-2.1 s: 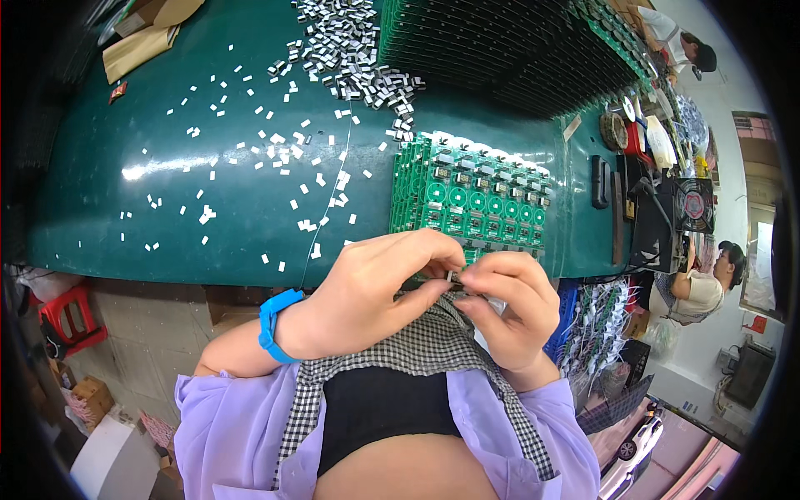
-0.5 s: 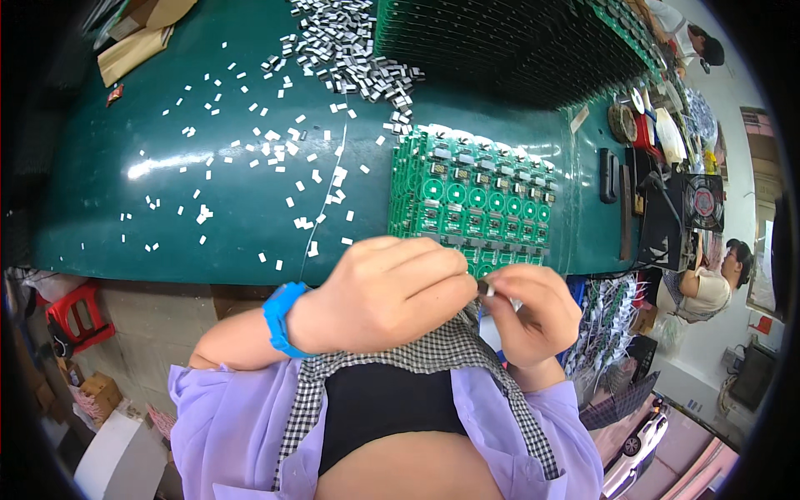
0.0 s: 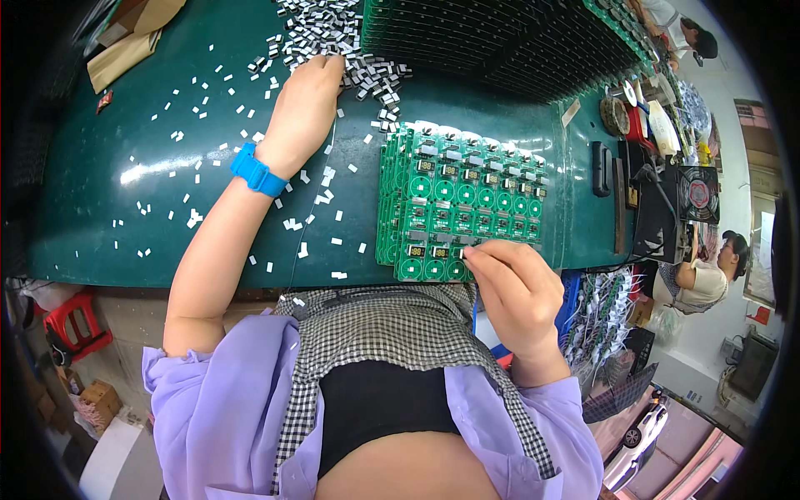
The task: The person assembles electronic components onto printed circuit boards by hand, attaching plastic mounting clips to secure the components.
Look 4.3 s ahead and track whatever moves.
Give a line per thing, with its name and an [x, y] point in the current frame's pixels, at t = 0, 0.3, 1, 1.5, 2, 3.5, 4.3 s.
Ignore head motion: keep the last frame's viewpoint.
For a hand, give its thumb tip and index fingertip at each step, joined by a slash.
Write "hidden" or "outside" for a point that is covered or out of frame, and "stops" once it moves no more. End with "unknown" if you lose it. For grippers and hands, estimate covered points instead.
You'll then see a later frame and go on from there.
small black-and-white display component: hidden hidden [370, 154] [461, 303] [472, 315] [482, 254] [482, 255]
left hand: [331, 85]/[333, 73] [321, 87]/[322, 83] [356, 162]/[368, 145] [448, 305]/[465, 256] [451, 313]/[454, 304] [362, 95]/[365, 86] [459, 306]/[468, 287]
right hand: [477, 265]/[474, 250] [477, 263]/[474, 249] [473, 256]/[471, 245] [455, 301]/[465, 289] [459, 314]/[474, 300] [488, 260]/[489, 248] [466, 304]/[484, 283]

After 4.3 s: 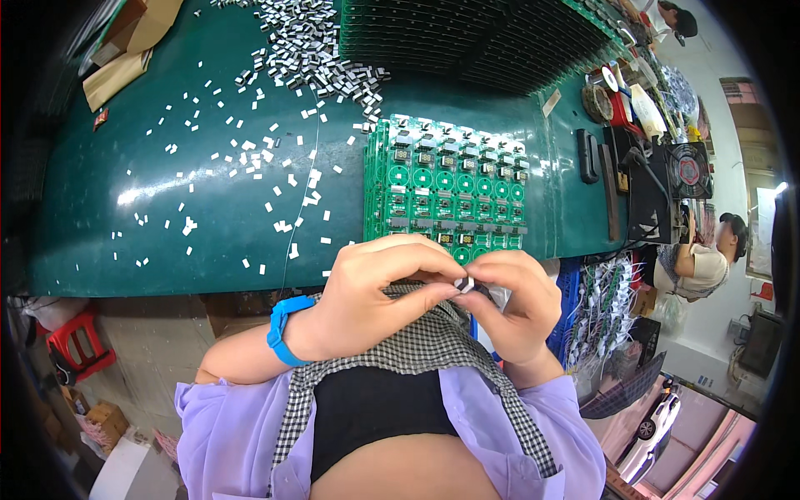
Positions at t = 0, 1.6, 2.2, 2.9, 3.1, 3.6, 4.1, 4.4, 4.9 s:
small black-and-white display component: [464, 284] [468, 280] [466, 299] [464, 294] [463, 297] [489, 241] stops
left hand: [447, 293]/[454, 273] [449, 286]/[454, 269] [445, 299]/[453, 285] [437, 293]/[445, 279] [438, 292]/[448, 283] [329, 93]/[330, 74] [327, 88]/[334, 78] [324, 86]/[333, 73] [441, 291]/[458, 242]
right hand: [455, 292]/[470, 268] [460, 291]/[473, 275] [465, 298]/[477, 292] [457, 298]/[468, 285] [458, 298]/[469, 288] [495, 247]/[501, 234] [492, 248]/[495, 238] [495, 253]/[498, 235] [446, 296]/[455, 270]

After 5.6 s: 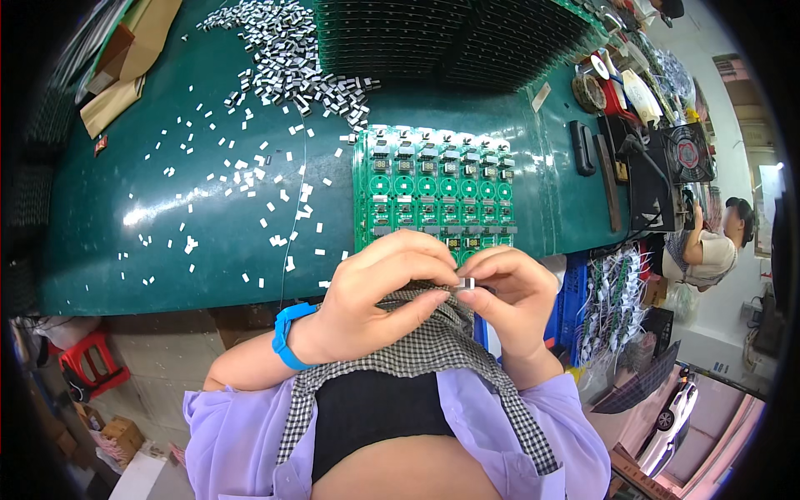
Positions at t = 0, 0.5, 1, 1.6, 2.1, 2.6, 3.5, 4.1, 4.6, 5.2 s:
small black-and-white display component: [466, 284] [463, 303] [462, 318] [469, 303] [498, 243] [491, 245] stops
small black-and-white display component: hidden hidden hidden hidden hidden hidden [466, 314] [471, 309] [509, 244] [506, 240]
left hand: [444, 295]/[450, 281] [443, 304]/[445, 293] [444, 316]/[448, 303] [445, 305]/[449, 291] [307, 110]/[313, 80] [303, 110]/[303, 102] [448, 313]/[453, 299] [446, 306]/[460, 294] [414, 287]/[445, 212] [414, 278]/[439, 210]
right hand: [458, 296]/[466, 273] [451, 304]/[466, 288] [448, 318]/[459, 301] [459, 304]/[475, 291] [507, 250]/[510, 237] [500, 252]/[501, 240] [454, 314]/[468, 299] [463, 309]/[479, 296] [519, 249]/[525, 239] [516, 250]/[516, 238]

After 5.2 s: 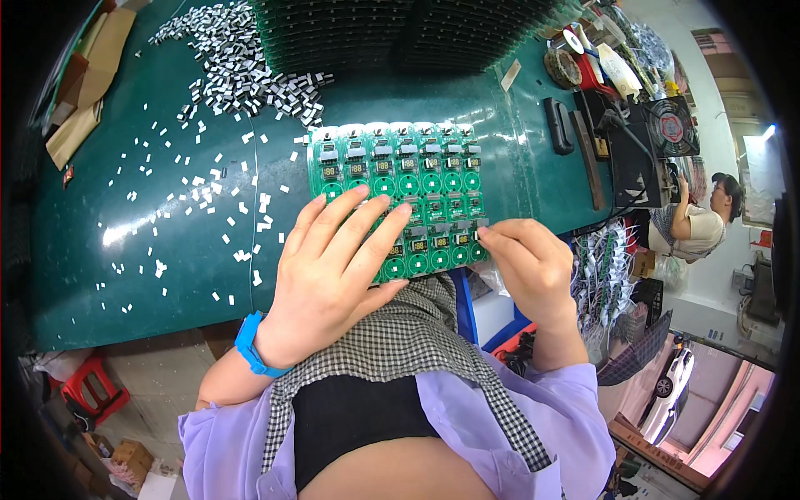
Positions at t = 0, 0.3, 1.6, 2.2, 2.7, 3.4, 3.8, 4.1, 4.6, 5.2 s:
green circuit board panel: [404, 197] [410, 200] outside outside outside outside hidden hidden hidden hidden
small black-and-white display component: hidden hidden hidden hidden [327, 217] [352, 260] [342, 255] [342, 259] [342, 250] [338, 175]
left hand: [383, 283]/[399, 212] [376, 291]/[334, 184] [237, 114]/[230, 110] [244, 145]/[240, 141] [313, 218]/[319, 194] [351, 265]/[342, 251] [342, 264]/[333, 248] [345, 269]/[336, 254] [347, 263]/[337, 245] [244, 223]/[236, 203]
right hand: [489, 244]/[489, 232] [504, 206]/[501, 192] outside outside [387, 231]/[373, 182] [364, 269]/[357, 243] [360, 260]/[355, 238] [362, 262]/[353, 244] [366, 257]/[357, 239] [368, 180]/[350, 168]

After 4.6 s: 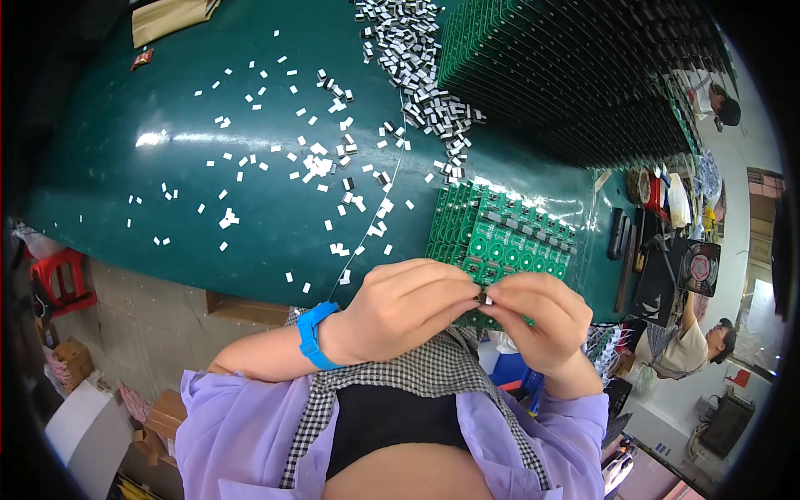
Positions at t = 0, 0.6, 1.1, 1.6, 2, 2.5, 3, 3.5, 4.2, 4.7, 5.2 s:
small black-and-white display component: [485, 297] [488, 225] stops
small black-and-white display component: hidden hidden [447, 272] [467, 296] [472, 306] [475, 311] [477, 307] [479, 308] [502, 233] stops
small black-and-white display component: hidden hidden hidden hidden hidden hidden hidden hidden hidden [423, 231] [466, 290]
left hand: [463, 302]/[470, 287] [345, 210]/[349, 188] [428, 275]/[439, 256] [453, 297]/[458, 279] [457, 305]/[460, 292] [455, 313]/[458, 299] [461, 310]/[460, 298] [458, 311]/[467, 292] [344, 196]/[347, 177] [412, 235]/[421, 216] [458, 300]/[467, 282]
right hand: [483, 303]/[494, 291] [500, 236]/[498, 222] [484, 269]/[488, 245] [466, 300]/[474, 281] [466, 310]/[476, 290] [464, 320]/[476, 297] [471, 311]/[481, 294] [473, 310]/[486, 294] [508, 243]/[512, 231] [505, 245]/[508, 231] [480, 305]/[480, 284]

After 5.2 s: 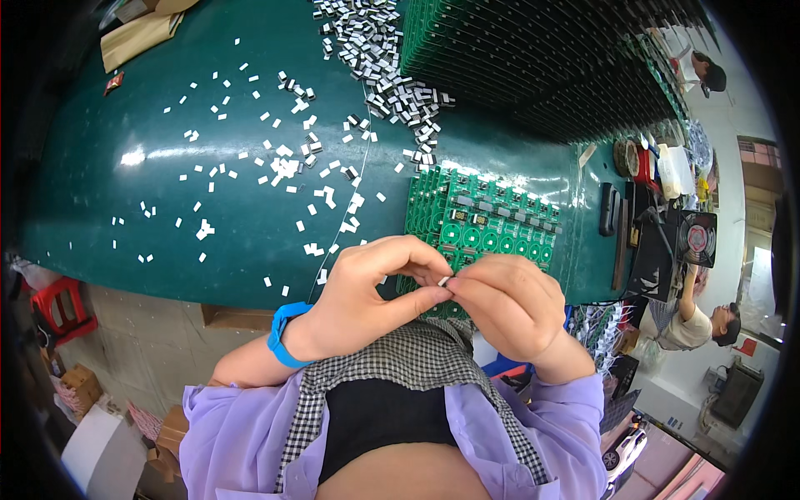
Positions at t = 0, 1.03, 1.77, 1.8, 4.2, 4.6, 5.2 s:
small black-and-white display component: [444, 281] [462, 301] [464, 297] [464, 296] [497, 222] stops
small black-and-white display component: hidden hidden hidden hidden hidden [451, 263] [477, 301]
left hand: [437, 293]/[444, 273] [440, 301]/[441, 290] [438, 296]/[453, 279] [439, 295]/[452, 279] unknown
right hand: [461, 296]/[456, 275] [454, 305]/[464, 284] [463, 306]/[471, 290] [463, 304]/[471, 289] [507, 230]/[508, 216] [494, 262]/[499, 238] [469, 304]/[482, 288]

